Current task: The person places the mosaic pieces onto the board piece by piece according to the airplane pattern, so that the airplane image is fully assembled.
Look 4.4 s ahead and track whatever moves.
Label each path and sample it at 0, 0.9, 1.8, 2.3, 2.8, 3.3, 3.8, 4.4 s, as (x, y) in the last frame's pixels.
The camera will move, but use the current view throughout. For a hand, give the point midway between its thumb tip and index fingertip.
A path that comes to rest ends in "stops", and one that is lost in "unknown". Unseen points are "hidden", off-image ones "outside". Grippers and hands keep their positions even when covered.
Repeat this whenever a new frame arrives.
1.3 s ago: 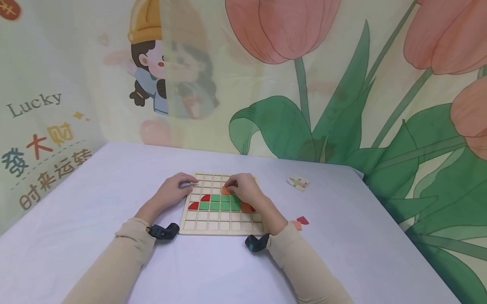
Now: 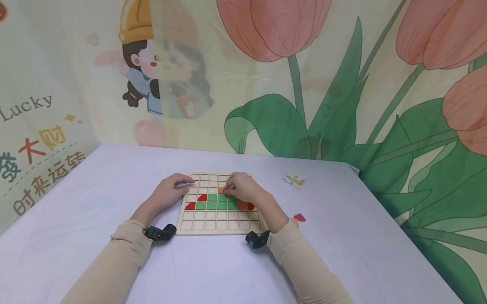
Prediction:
red quarter-circle tile: (300, 217) hidden (268, 187) (247, 177) (222, 178) stops
right hand: (223, 193) (290, 208) (265, 193) (245, 176) (221, 178) (219, 183) stops

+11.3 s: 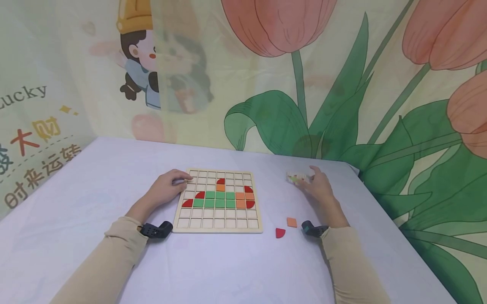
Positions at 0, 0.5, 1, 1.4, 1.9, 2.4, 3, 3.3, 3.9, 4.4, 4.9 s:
orange square tile: (291, 222) (291, 222) (275, 205) (273, 204) (228, 203) (219, 212) stops
red quarter-circle tile: (280, 233) (280, 233) (280, 233) (280, 233) (280, 233) (280, 233) (280, 233) (280, 233) (275, 223) (268, 211) (269, 208)
right hand: (303, 175) (289, 214) (272, 207) (268, 207) (228, 202) (218, 212) (220, 223) (257, 223) (271, 221) (266, 215) (266, 211)

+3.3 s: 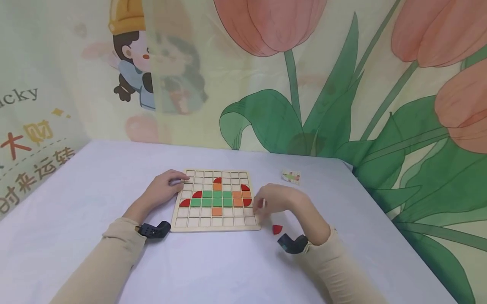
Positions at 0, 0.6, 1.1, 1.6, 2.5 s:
red quarter-circle tile: (277, 229) (272, 220) (265, 208) (265, 206) (216, 219)
right hand: (254, 220) (268, 218) (262, 212) (262, 208) (214, 219)

